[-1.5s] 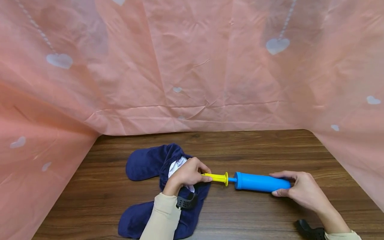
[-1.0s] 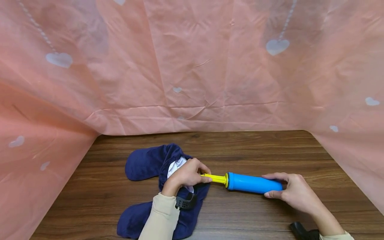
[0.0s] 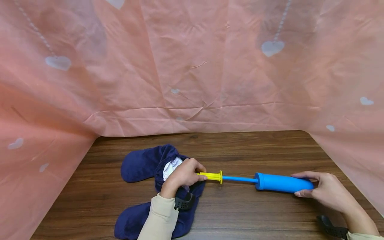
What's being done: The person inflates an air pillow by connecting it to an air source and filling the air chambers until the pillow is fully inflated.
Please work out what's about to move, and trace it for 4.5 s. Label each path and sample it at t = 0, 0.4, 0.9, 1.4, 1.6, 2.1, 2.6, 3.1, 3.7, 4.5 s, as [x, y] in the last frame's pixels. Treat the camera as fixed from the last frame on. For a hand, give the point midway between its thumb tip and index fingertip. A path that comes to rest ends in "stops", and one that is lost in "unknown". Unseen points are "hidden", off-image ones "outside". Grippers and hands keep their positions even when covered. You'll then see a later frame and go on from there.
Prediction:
blue and yellow hand pump: [271, 183] [253, 181] [241, 181] [268, 182] [276, 183] [264, 184] [247, 183] [242, 184] [273, 182] [249, 182]
right hand: [296, 183] [276, 183] [262, 184] [292, 182] [302, 182] [287, 184] [269, 185] [264, 186] [297, 182] [271, 182]

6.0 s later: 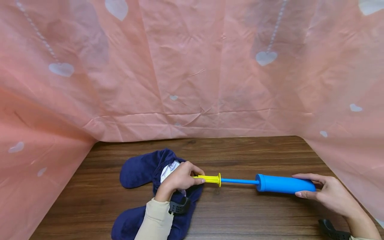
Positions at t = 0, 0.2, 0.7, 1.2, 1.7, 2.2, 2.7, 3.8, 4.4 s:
blue and yellow hand pump: [272, 184] [267, 186] [252, 186] [243, 186] [243, 184] [274, 183] [265, 182] [239, 181] [242, 182]
right hand: [297, 182] [291, 186] [273, 186] [262, 186] [266, 183] [302, 181] [295, 181] [265, 179] [268, 180]

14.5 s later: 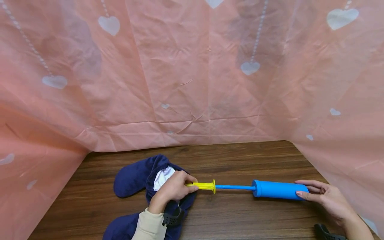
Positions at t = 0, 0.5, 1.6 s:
blue and yellow hand pump: hidden [259, 189] [237, 188]

